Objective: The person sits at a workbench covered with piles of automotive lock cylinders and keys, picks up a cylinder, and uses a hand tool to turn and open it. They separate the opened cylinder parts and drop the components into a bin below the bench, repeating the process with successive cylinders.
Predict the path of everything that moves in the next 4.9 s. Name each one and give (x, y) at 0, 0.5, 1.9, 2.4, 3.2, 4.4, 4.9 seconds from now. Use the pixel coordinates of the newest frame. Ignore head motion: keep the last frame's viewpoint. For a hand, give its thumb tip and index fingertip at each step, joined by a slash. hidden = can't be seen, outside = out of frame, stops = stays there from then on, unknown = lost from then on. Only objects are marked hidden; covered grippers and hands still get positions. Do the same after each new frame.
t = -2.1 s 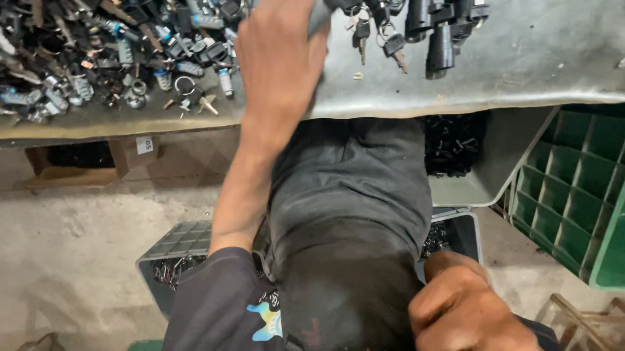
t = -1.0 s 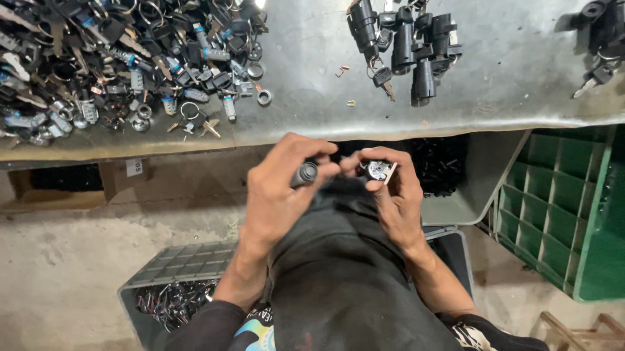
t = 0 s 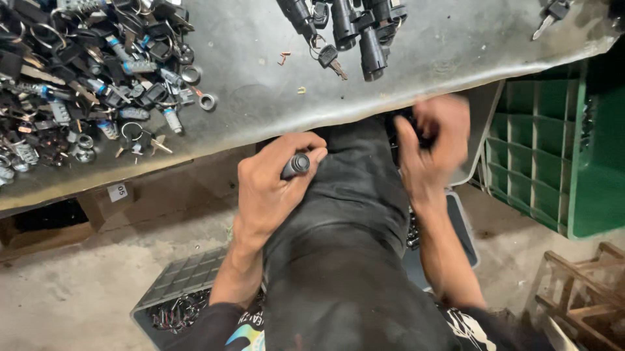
grey and teal screwdriver: (296, 166) (243, 165) (262, 215) (247, 207) (314, 183) (257, 143) (288, 168)
black ignition lock cylinder: (371, 54) (433, 125) (353, 208) (352, 211) (389, 136) (445, 171) hidden
left hand: (321, 153)/(316, 143) (273, 154)/(269, 148) (265, 228)/(305, 218) (252, 220)/(279, 215) (340, 174)/(331, 161) (287, 109)/(284, 112) (311, 142)/(308, 138)
right hand: (397, 116)/(423, 100) (413, 147)/(419, 106) (350, 222)/(340, 193) (359, 227)/(341, 196) (412, 140)/(381, 115) (441, 150)/(459, 139) (389, 39)/outside

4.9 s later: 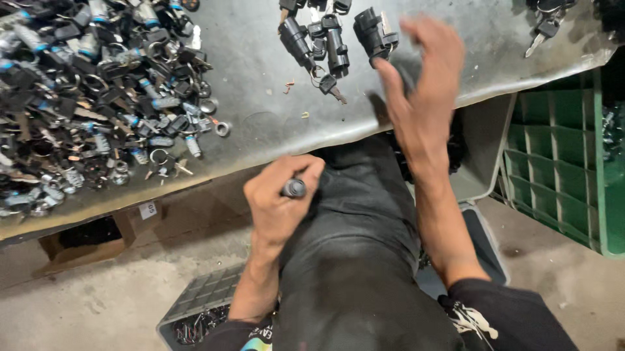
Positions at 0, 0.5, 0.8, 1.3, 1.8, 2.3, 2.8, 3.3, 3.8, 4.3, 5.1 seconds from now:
grey and teal screwdriver: (294, 188) (275, 199) (251, 221) (273, 233) (287, 216) (292, 218) (244, 224) (275, 229) (256, 234) (255, 239) (280, 223)
black ignition lock cylinder: (372, 35) (384, 171) (352, 206) (355, 210) (354, 211) (357, 221) (352, 218) (362, 221) (350, 211) (361, 211) (356, 224)
left hand: (315, 163)/(311, 161) (305, 176)/(309, 176) (247, 229)/(287, 220) (271, 249)/(312, 231) (281, 230)/(319, 213) (321, 199)/(322, 219) (253, 234)/(278, 225) (272, 243)/(307, 234) (226, 265)/(287, 238) (219, 253)/(289, 249) (254, 231)/(306, 231)
right hand: (383, 69)/(406, 35) (383, 174)/(374, 150) (354, 222)/(341, 190) (350, 214)/(345, 200) (352, 221)/(342, 200) (350, 232)/(345, 220) (359, 232)/(339, 215) (367, 232)/(347, 213) (360, 217)/(340, 204) (380, 211)/(353, 220) (359, 237)/(343, 221)

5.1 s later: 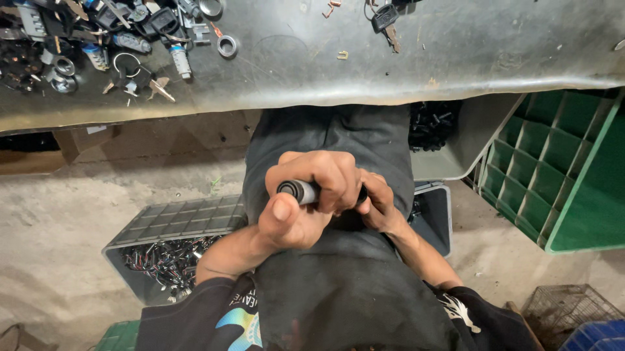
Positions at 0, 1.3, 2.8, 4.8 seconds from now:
grey and teal screwdriver: (303, 192) (253, 197) (282, 192) (161, 198)
black ignition lock cylinder: (361, 194) (366, 196) (381, 208) hidden
left hand: (277, 203)/(325, 204) (210, 194)/(276, 212) (240, 191)/(297, 208) (106, 209)/(189, 198)
right hand: (363, 210)/(344, 187) (368, 214)/(356, 191) (365, 213)/(365, 190) outside

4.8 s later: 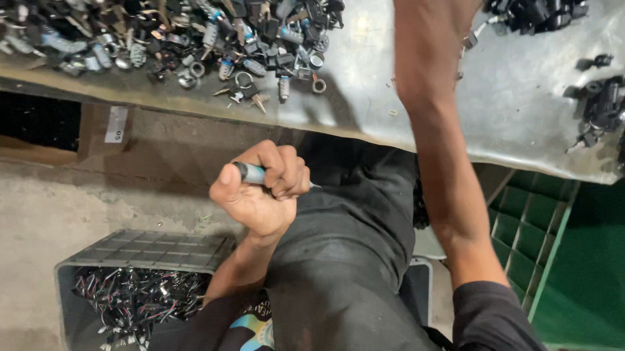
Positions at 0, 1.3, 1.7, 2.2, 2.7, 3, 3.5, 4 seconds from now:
grey and teal screwdriver: (256, 175) (367, 172) (338, 180) (346, 171) (348, 187) (365, 195) (365, 198) (377, 193)
black ignition lock cylinder: (445, 86) (445, 86) (433, 135) (416, 202) (387, 212) (383, 221) (383, 224) (364, 237)
left hand: (224, 167)/(267, 185) (376, 165)/(361, 191) (342, 166)/(336, 196) (339, 156)/(344, 194) (347, 179)/(351, 212) (359, 192)/(369, 217) (356, 191)/(367, 218) (373, 177)/(366, 209)
right hand: outside (465, 186)/(485, 180) (451, 88)/(471, 90) (415, 225)/(400, 189) (381, 230)/(369, 199) (372, 230)/(369, 207) (371, 237)/(370, 212) (358, 247)/(358, 228)

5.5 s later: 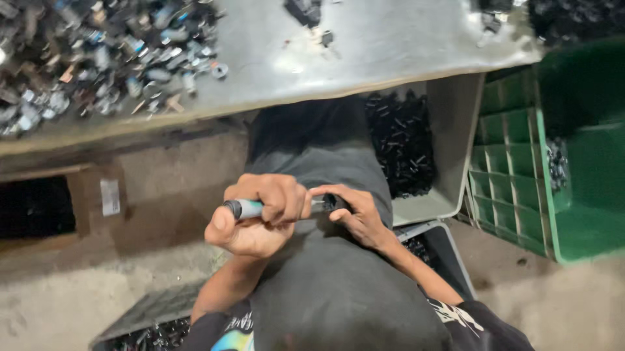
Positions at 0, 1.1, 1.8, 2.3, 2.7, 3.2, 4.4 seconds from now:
grey and teal screwdriver: (250, 209) (271, 134) (290, 138) (299, 124) (106, 45) (219, 112) (247, 126)
black ignition lock cylinder: (332, 203) (420, 117) hidden hidden hidden hidden hidden
black ignition lock cylinder: (304, 11) (304, 11) (304, 11) (304, 11) (289, 0) (314, 10) (322, 180)
metal lock core with key: hidden hidden hidden (319, 105) outside hidden hidden
left hand: (234, 208)/(274, 217) (256, 118)/(279, 151) (281, 119)/(296, 147) (324, 116)/(314, 95) outside (234, 95)/(242, 104) (214, 122)/(273, 141)
right hand: (330, 218)/(321, 196) (412, 102)/(423, 95) (418, 107)/(418, 103) (322, 102)/(318, 71) (264, 22)/outside (287, 1)/outside (311, 174)/(303, 158)

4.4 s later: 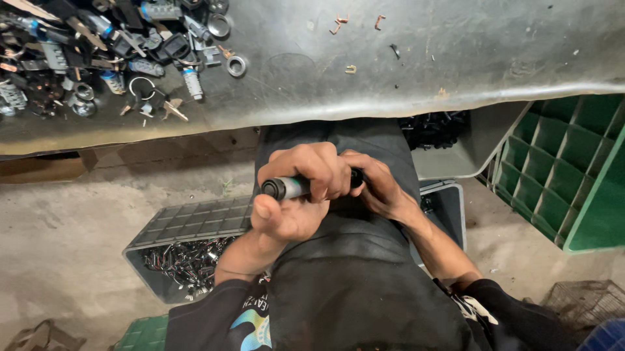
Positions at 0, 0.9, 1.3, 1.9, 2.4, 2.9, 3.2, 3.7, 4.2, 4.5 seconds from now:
grey and teal screwdriver: (289, 187) (320, 167) (276, 187) (324, 180) (326, 190) (340, 198) (331, 200) (312, 204) (231, 199) (274, 183)
black ignition lock cylinder: (355, 177) (349, 197) (375, 192) (424, 181) (428, 184) hidden hidden hidden (382, 166) (378, 175)
left hand: (250, 206)/(318, 193) (310, 157)/(320, 184) (239, 183)/(308, 193) (286, 181)/(352, 198) (293, 197)/(352, 202) (318, 211)/(363, 206) (375, 173)/(374, 192) (303, 221)/(331, 212) (286, 212)/(277, 205) (296, 199)/(289, 199)
right hand: (347, 183)/(340, 164) (347, 204)/(341, 190) (375, 205)/(364, 179) (420, 199)/(407, 174) (413, 195)/(403, 167) (371, 194)/(369, 166) (382, 202)/(378, 173) (388, 204)/(382, 172) (377, 185)/(367, 144) (361, 198)/(362, 156)

